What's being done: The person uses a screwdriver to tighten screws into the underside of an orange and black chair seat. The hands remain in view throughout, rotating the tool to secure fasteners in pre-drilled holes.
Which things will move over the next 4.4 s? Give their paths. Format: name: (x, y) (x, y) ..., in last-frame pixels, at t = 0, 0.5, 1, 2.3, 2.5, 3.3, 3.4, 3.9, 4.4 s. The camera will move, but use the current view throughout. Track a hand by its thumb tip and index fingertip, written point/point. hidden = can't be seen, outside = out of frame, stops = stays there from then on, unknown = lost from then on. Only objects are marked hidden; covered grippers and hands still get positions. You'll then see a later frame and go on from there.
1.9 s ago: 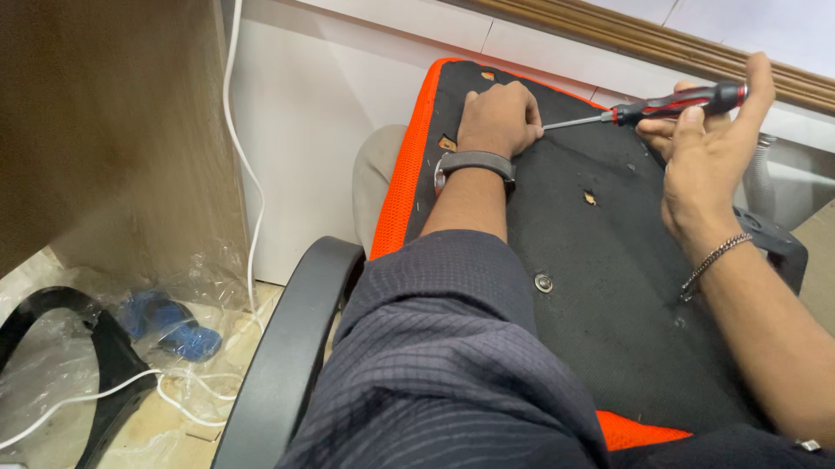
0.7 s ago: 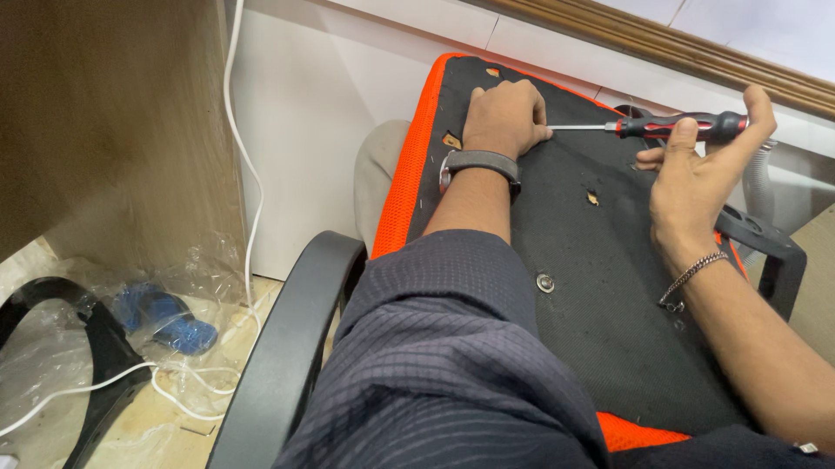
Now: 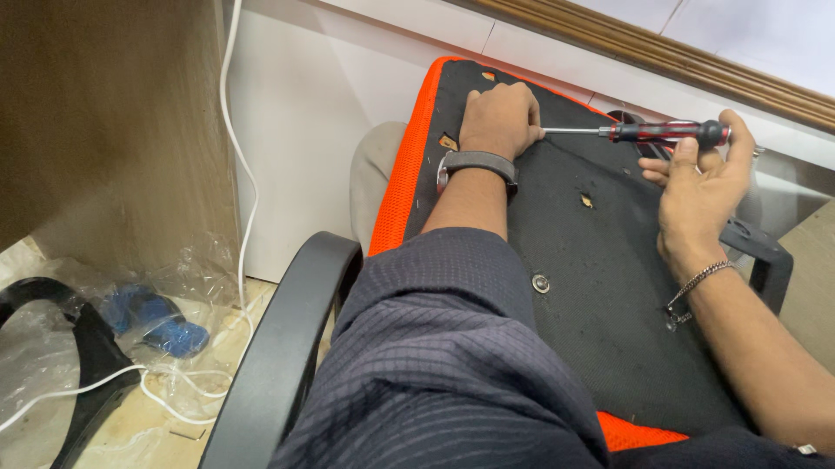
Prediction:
red and black screwdriver: (648, 132) (652, 133) (649, 137) (649, 113) (639, 136) (648, 128) stops
right hand: (687, 148)/(723, 120) (690, 141)/(722, 122) (689, 143)/(716, 126) (678, 121)/(690, 91) (661, 146)/(690, 129) (667, 155)/(741, 121) (666, 155)/(736, 123) (683, 147)/(750, 117) (665, 147)/(739, 115)

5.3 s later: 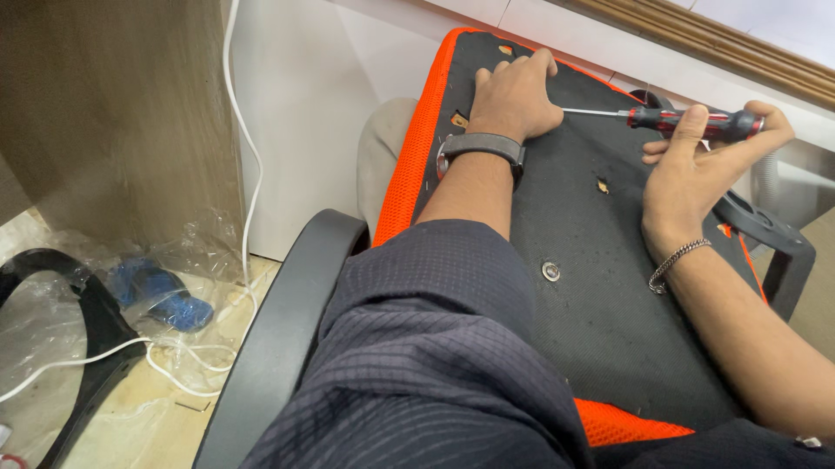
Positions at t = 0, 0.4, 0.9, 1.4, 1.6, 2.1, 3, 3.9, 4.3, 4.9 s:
red and black screwdriver: (669, 120) (673, 117) (679, 115) (685, 113) (711, 115) (774, 145) (759, 135) (761, 151) (761, 149) (749, 145)
small dark screw: hidden hidden (560, 96) (563, 91) (591, 91) (665, 121) hidden (647, 147) (648, 145) hidden
left hand: (545, 112)/(551, 72) (544, 109)/(548, 75) (543, 108)/(550, 83) (544, 111)/(551, 98) (542, 107)/(550, 90) (548, 104)/(546, 93) (578, 125)/(565, 122) (573, 125)/(564, 125) (575, 123)/(565, 121) (641, 188)/(637, 158)
right hand: (699, 118)/(742, 111) (705, 118)/(747, 108) (712, 117)/(754, 109) (723, 119)/(760, 113) (757, 125)/(799, 116) outside/(773, 184) (830, 139)/(779, 163) (829, 154)/(787, 165) (827, 149)/(784, 162) (817, 134)/(769, 148)

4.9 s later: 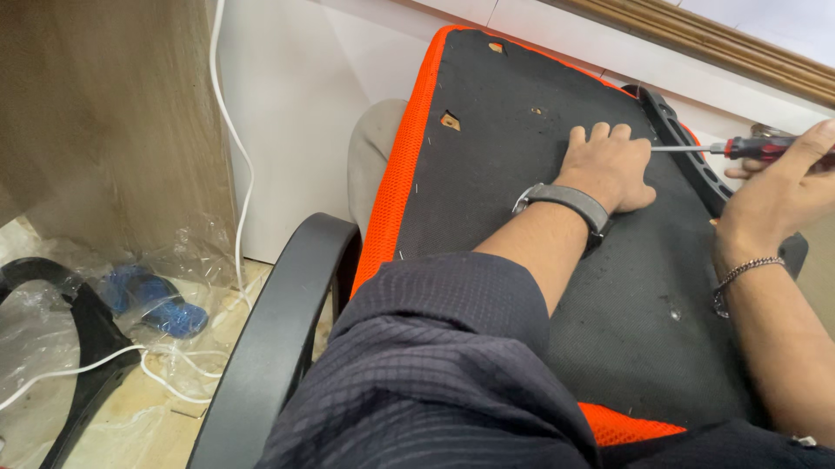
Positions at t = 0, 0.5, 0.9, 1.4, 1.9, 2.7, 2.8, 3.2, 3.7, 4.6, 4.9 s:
red and black screwdriver: (750, 149) (665, 86) (657, 67) (661, 104) (660, 116) stops
left hand: (642, 192)/(637, 163) (542, 112)/(539, 94) (549, 114)/(541, 101) (553, 115)/(544, 101) (550, 113)/(545, 104) (542, 114)/(544, 103) (543, 117)/(544, 103) (542, 118)/(543, 107) (554, 122)/(546, 109) stops
right hand: (818, 137)/(770, 151) (696, 84)/(751, 46) (704, 54)/(732, 17) (687, 104)/(732, 68) (679, 123)/(732, 102) (702, 133)/(770, 104) (699, 132)/(758, 100) (697, 137)/(773, 112) (697, 133)/(777, 94) (708, 129)/(765, 99) (705, 129)/(749, 97)

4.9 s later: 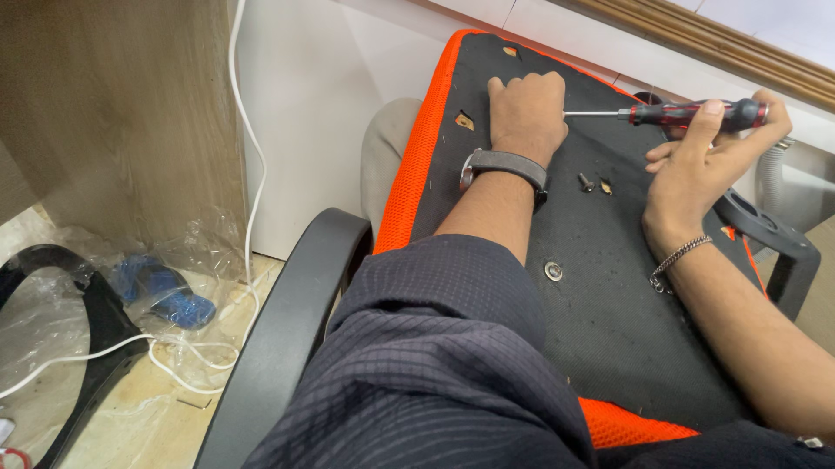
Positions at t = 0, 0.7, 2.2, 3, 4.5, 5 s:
right hand: (712, 129)/(757, 97) (713, 140)/(771, 103) (716, 141)/(767, 95) (725, 141)/(767, 92) (716, 145)/(778, 94) (715, 135)/(781, 108)

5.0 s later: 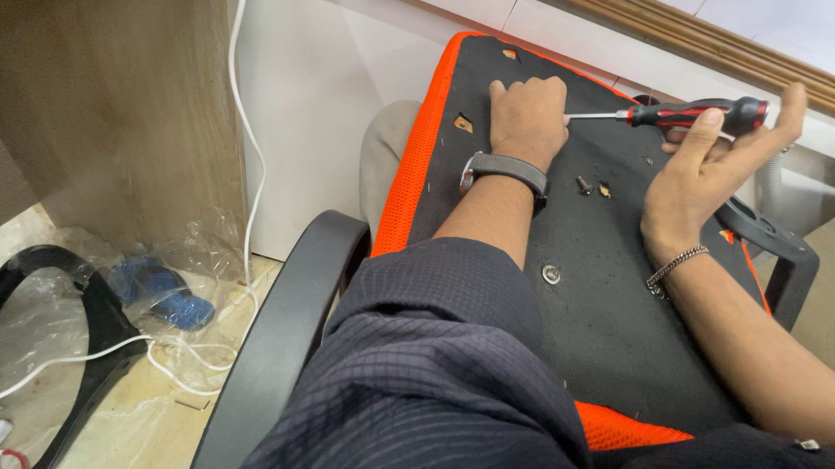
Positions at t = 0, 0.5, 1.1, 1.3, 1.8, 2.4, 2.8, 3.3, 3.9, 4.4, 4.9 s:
right hand: (711, 139)/(777, 114) (709, 147)/(819, 137) (707, 145)/(798, 130) (707, 146)/(790, 129) (705, 145)/(770, 122) (709, 138)/(755, 116) (727, 136)/(757, 115) (722, 140)/(772, 118) (731, 129)/(764, 116) (727, 131)/(758, 115) (727, 139)/(774, 99)

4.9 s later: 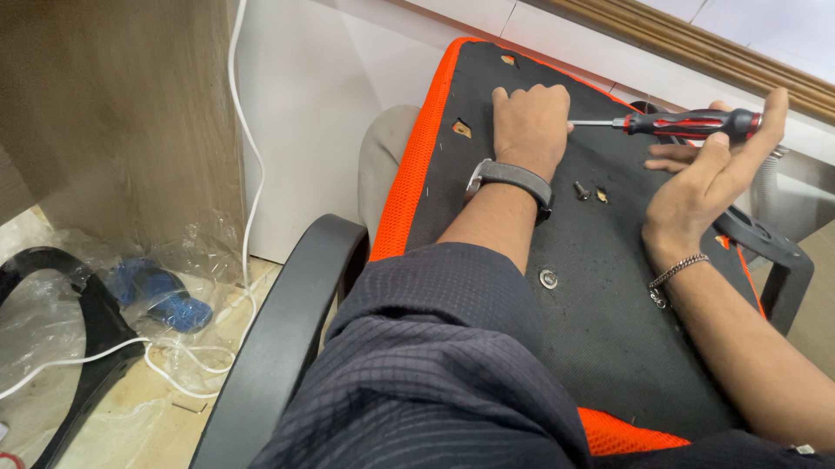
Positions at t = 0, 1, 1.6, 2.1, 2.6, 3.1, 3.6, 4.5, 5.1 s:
right hand: (726, 144)/(773, 104) (712, 125)/(743, 121) (717, 133)/(753, 121) (705, 144)/(749, 124) (698, 138)/(751, 123) (710, 132)/(753, 109) (724, 130)/(751, 110) (719, 138)/(763, 111) (720, 135)/(753, 115)

